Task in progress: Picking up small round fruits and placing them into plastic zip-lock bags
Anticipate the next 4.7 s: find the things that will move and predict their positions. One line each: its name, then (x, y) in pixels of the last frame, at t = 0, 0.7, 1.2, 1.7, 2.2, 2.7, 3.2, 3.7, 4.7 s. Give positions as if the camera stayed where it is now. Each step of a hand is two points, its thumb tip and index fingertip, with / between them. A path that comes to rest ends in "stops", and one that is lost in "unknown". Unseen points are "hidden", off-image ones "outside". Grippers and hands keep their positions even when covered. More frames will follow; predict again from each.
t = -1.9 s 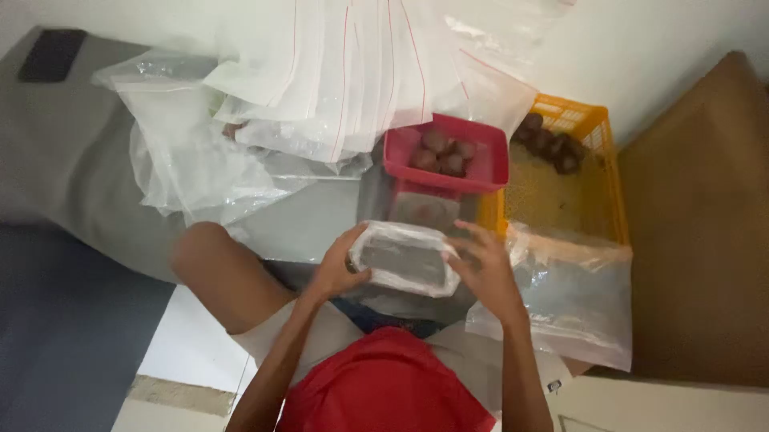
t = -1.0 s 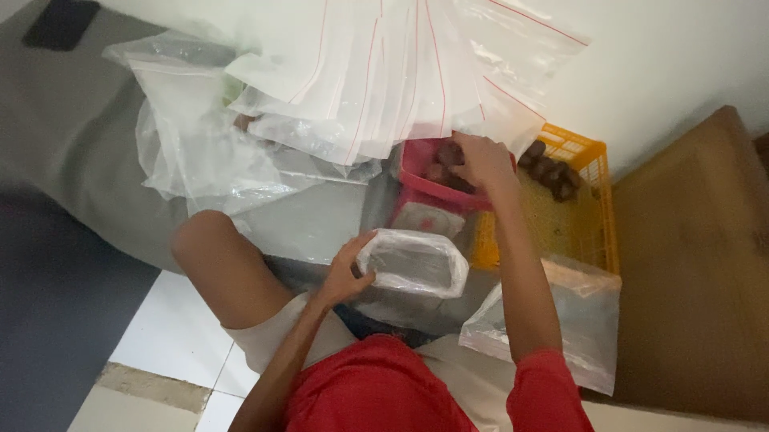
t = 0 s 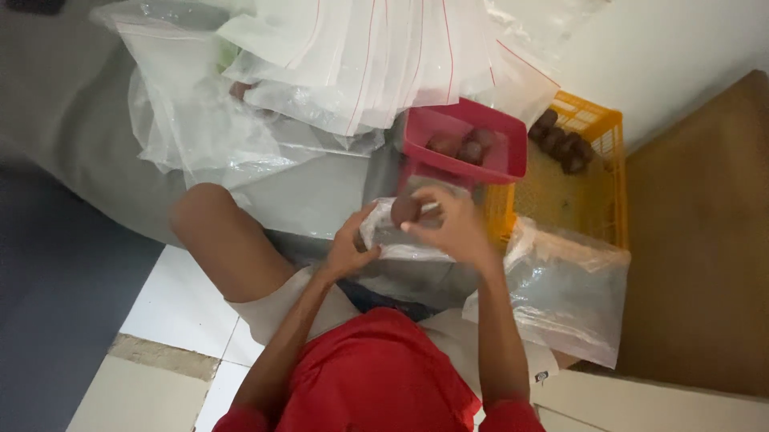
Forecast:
clear zip-lock bag: (402, 236) (419, 225) (417, 228) (420, 228) (418, 229) stops
small round brown fruit: (406, 211) (391, 233) stops
pair of small brown fruits: (445, 145) (445, 145) (445, 145) (452, 138) (449, 136) (432, 162) (414, 225) (401, 227) (402, 229)
pair of dark brown fruits: (471, 152) (471, 152) (471, 152) (471, 152) (471, 152) (471, 152) (471, 152) (471, 152) (485, 143)
right hand: (402, 228)/(415, 195) (394, 234)/(394, 218) (468, 163)/(480, 153) (455, 153)/(453, 124) (447, 153)/(452, 130) (428, 180)/(437, 149) (411, 241)/(421, 223) (410, 243)/(410, 222) (474, 148)/(489, 145)

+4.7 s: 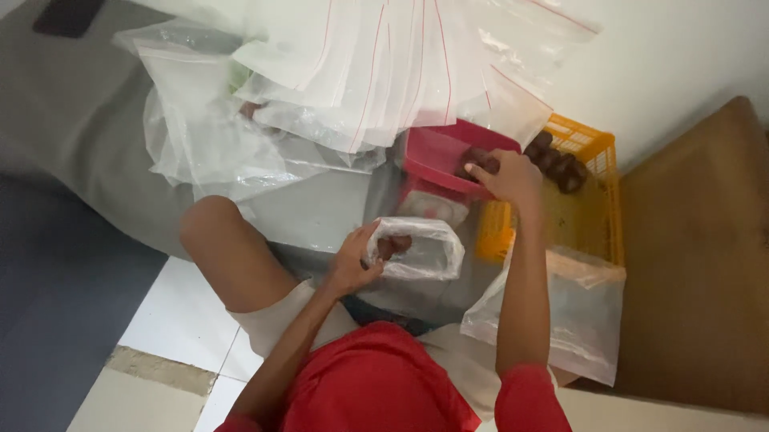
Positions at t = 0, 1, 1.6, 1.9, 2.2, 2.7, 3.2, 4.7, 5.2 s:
pair of dark brown fruits: (481, 162) (451, 205) (397, 253) (399, 255) (401, 261) stops
small round brown fruit: (478, 158) (478, 158) (478, 158) (478, 158) (478, 158) (478, 158) (481, 156) (418, 255) (424, 257)
left hand: (383, 263)/(380, 221) (382, 260)/(379, 220) (383, 264)/(378, 222) (382, 265)/(378, 223) (381, 267)/(378, 224) (382, 264)/(381, 223) (385, 264)/(382, 221) (381, 265)/(376, 220) (371, 249)/(364, 239)
right hand: (470, 166)/(485, 164) (434, 214)/(442, 198) (392, 265)/(403, 248) (393, 264)/(409, 250) (427, 252)/(427, 242) (490, 177)/(501, 168) (481, 169)/(484, 145) (419, 265)/(427, 244) (445, 268)/(471, 251)

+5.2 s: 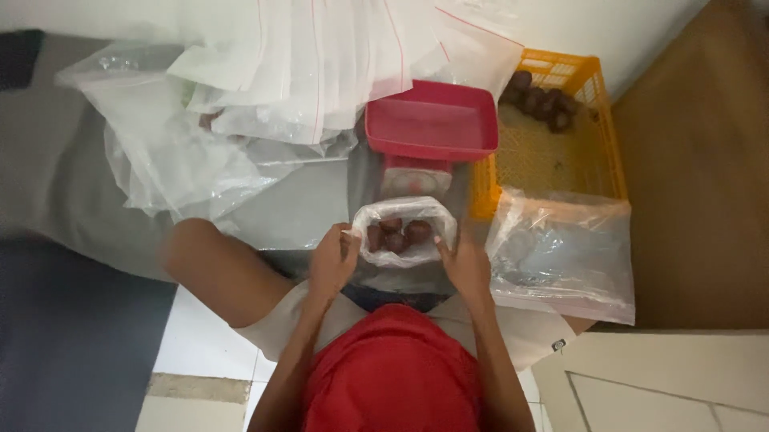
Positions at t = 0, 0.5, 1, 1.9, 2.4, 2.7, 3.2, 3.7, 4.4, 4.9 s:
clear zip-lock bag: (404, 233) (403, 237) (401, 249) (405, 245) (412, 251) (408, 251) (407, 264) (408, 264) (404, 250) (401, 250)
small round brown fruit: (417, 232) (417, 232) (414, 252) (423, 255) (428, 256) (422, 258) (417, 278) (420, 278) (415, 258) hidden
left hand: (360, 238)/(352, 229) (354, 241)/(356, 232) (368, 255)/(357, 247) (327, 237)/(323, 227) (356, 249)/(347, 246) (366, 252)/(349, 248) (372, 258)/(356, 258) (366, 256)/(359, 248) (356, 244)/(345, 234) (331, 239)/(326, 231)
right hand: (439, 241)/(464, 218) (431, 239)/(445, 238) (431, 252)/(442, 247) (482, 246)/(487, 237) (470, 255)/(474, 245) (461, 251)/(464, 248) (445, 263)/(445, 259) (465, 269)/(455, 255) (454, 254)/(464, 251) (468, 249)/(479, 246)

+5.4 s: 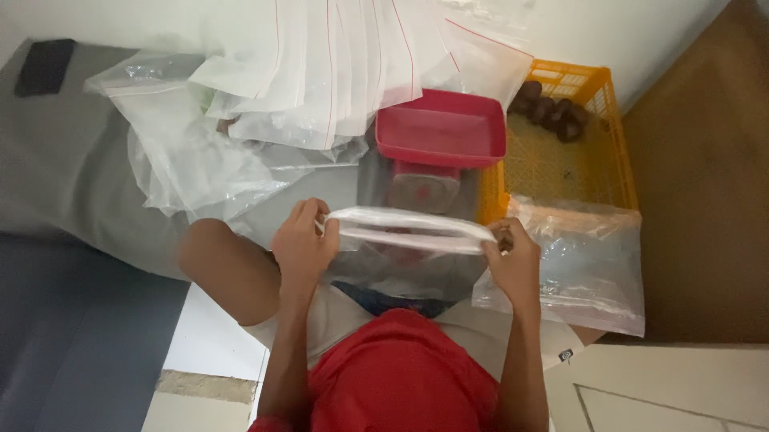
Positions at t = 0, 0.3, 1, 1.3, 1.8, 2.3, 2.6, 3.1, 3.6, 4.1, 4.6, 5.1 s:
clear zip-lock bag: (408, 240) (415, 232) (421, 235) (418, 239) (413, 240) (416, 246) (414, 241) (424, 241) (418, 248) (411, 246) (354, 219) (349, 227)
left hand: (327, 223)/(327, 217) (349, 216)/(349, 216) (386, 241)/(378, 228) (383, 248)/(370, 236) (339, 236)/(334, 225) (342, 235)/(339, 231) (357, 236)/(346, 236) (373, 242)/(370, 234) (348, 239)/(345, 235) (315, 230)/(307, 219) (247, 190)/(251, 184) (277, 239)/(263, 234)
right hand: (485, 244)/(492, 228) (477, 231)/(483, 226) (459, 236)/(462, 228) (452, 247)/(461, 244) (484, 240)/(495, 235) (482, 241)/(484, 237) (479, 238)/(477, 235) (476, 236)/(482, 239) (486, 245)/(495, 246) (509, 241)/(520, 237) (453, 190)/(460, 175) (427, 219)/(434, 211)

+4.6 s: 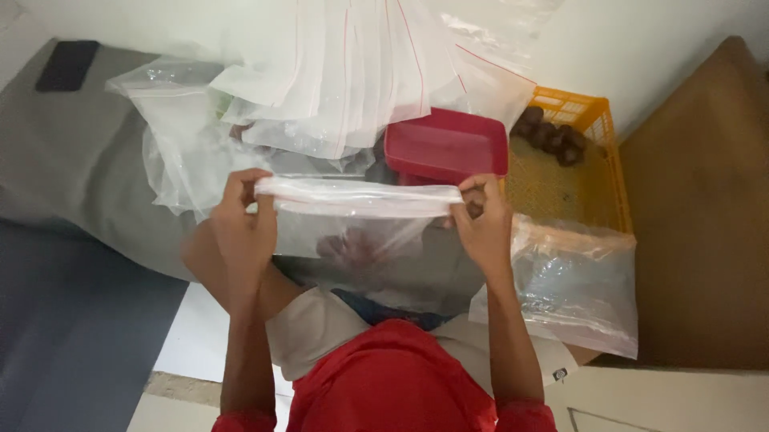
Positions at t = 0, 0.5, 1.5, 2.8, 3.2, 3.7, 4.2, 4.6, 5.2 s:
clear zip-lock bag: (361, 222) (353, 231) (365, 232) (371, 231) (376, 229) (379, 238) (377, 233) (372, 220) (338, 211)
left hand: (261, 187)/(266, 181) (283, 238)/(271, 232) (308, 251)/(295, 243) (289, 227)/(287, 219) (276, 225)/(293, 216) (311, 248)/(303, 242) (299, 240)/(290, 238) (270, 215)/(264, 210) (218, 161)/(238, 163)
right hand: (455, 201)/(463, 187) (429, 229)/(436, 221) (418, 249)/(424, 238) (451, 229)/(453, 222) (448, 235)/(449, 235) (450, 237)/(459, 236) (449, 235)/(461, 237) (471, 214)/(480, 213) (442, 173)/(436, 161)

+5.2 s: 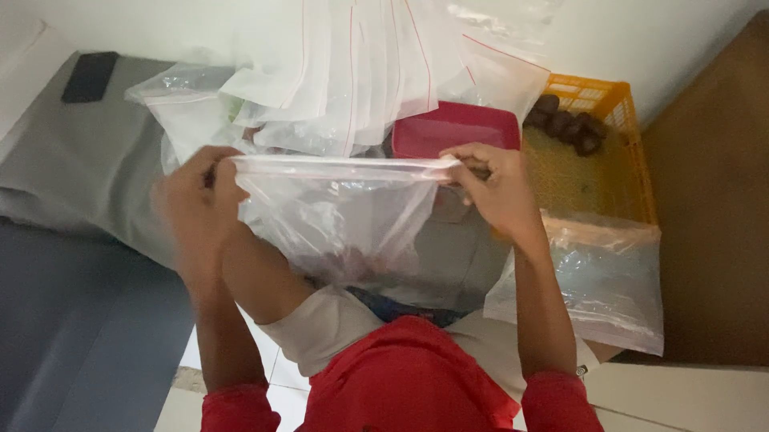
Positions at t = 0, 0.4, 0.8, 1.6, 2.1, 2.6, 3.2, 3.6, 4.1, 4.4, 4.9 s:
clear zip-lock bag: (342, 210) (326, 191) (358, 208) (370, 217) (372, 218) (383, 205) stops
left hand: (223, 164)/(243, 166) (210, 178)/(226, 169) (268, 234)/(270, 224) (270, 261)/(283, 238) (293, 264)/(295, 255) (319, 223)/(321, 236) (333, 227)/(332, 228) (341, 231)/(341, 228) (344, 231)/(347, 229) stops
right hand: (447, 168)/(440, 156) (433, 164)/(423, 139) (461, 204)/(442, 177) (474, 219)/(465, 193) (457, 239)/(471, 217) (376, 253)/(384, 219) (365, 245)/(366, 230) (355, 238)/(355, 233) (358, 237)/(358, 240) (356, 239)/(358, 234) (358, 239)/(363, 234)

